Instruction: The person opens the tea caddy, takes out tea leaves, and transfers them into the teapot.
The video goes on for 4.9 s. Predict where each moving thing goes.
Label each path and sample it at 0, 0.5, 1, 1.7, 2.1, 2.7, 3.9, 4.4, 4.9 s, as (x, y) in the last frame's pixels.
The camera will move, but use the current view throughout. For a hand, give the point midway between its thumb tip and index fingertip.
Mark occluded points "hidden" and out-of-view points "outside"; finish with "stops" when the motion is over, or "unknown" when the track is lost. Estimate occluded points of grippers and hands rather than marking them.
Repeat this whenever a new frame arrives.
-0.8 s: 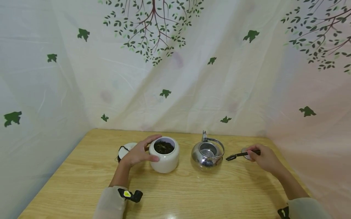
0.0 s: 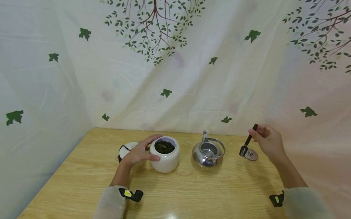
black tea scoop: (248, 140) (235, 130) (216, 127) (190, 127) (178, 130) (172, 135) (174, 139) stops
right hand: (252, 130) (240, 124) (219, 119) (193, 116) (181, 120) (172, 130) (175, 135) (179, 137) (183, 134)

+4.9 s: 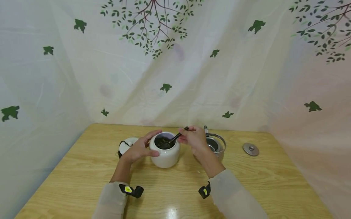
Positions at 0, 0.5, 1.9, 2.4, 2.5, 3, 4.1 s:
black tea scoop: (177, 136) (173, 130) (175, 137) (175, 135) (176, 134) (174, 136) (175, 137)
right hand: (183, 130) (178, 124) (176, 132) (177, 129) (177, 129) (175, 132) (178, 131)

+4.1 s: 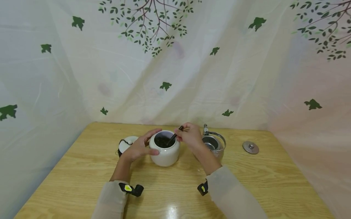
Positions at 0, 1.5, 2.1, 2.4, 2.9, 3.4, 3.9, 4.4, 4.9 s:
black tea scoop: (174, 136) (177, 132) (178, 129) (179, 128) (177, 131) (170, 132) (172, 136) (175, 136) (174, 130)
right hand: (178, 130) (186, 125) (188, 123) (190, 121) (186, 123) (174, 127) (172, 132) (179, 129) (179, 124)

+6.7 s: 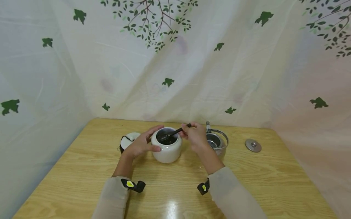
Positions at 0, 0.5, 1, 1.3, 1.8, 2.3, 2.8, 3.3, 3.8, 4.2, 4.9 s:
black tea scoop: (177, 131) (178, 129) (174, 129) (172, 131) (176, 133) (177, 129) (176, 131) (177, 132) (177, 130) (177, 130) (179, 124)
right hand: (184, 126) (187, 122) (175, 125) (172, 129) (175, 127) (178, 124) (178, 126) (179, 126) (180, 125) (183, 124) (187, 117)

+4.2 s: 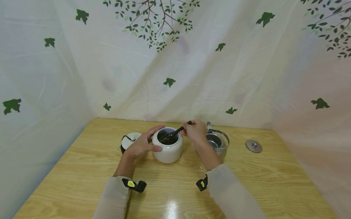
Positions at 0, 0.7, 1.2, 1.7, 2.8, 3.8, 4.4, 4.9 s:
black tea scoop: (178, 130) (180, 124) (182, 119) (190, 114) (224, 120) (223, 131) (217, 120) (190, 117)
scoopful of dark tea leaves: (166, 137) (167, 132) (169, 125) (178, 119) (211, 124) (213, 142) stops
right hand: (184, 124) (188, 117) (190, 112) (200, 106) (234, 113) (226, 124) (220, 116) (193, 112)

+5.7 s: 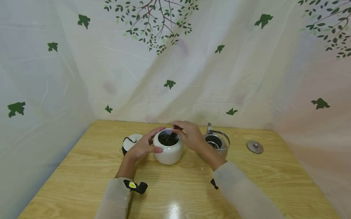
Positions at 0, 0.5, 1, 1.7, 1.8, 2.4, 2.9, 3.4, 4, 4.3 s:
black tea scoop: (174, 132) (172, 132) (177, 131) (178, 126) (178, 125) (178, 130) (180, 130) (175, 129) (176, 130) (178, 131)
right hand: (173, 130) (170, 135) (176, 125) (180, 116) (181, 117) (178, 123) (182, 123) (178, 123) (177, 126) (180, 126)

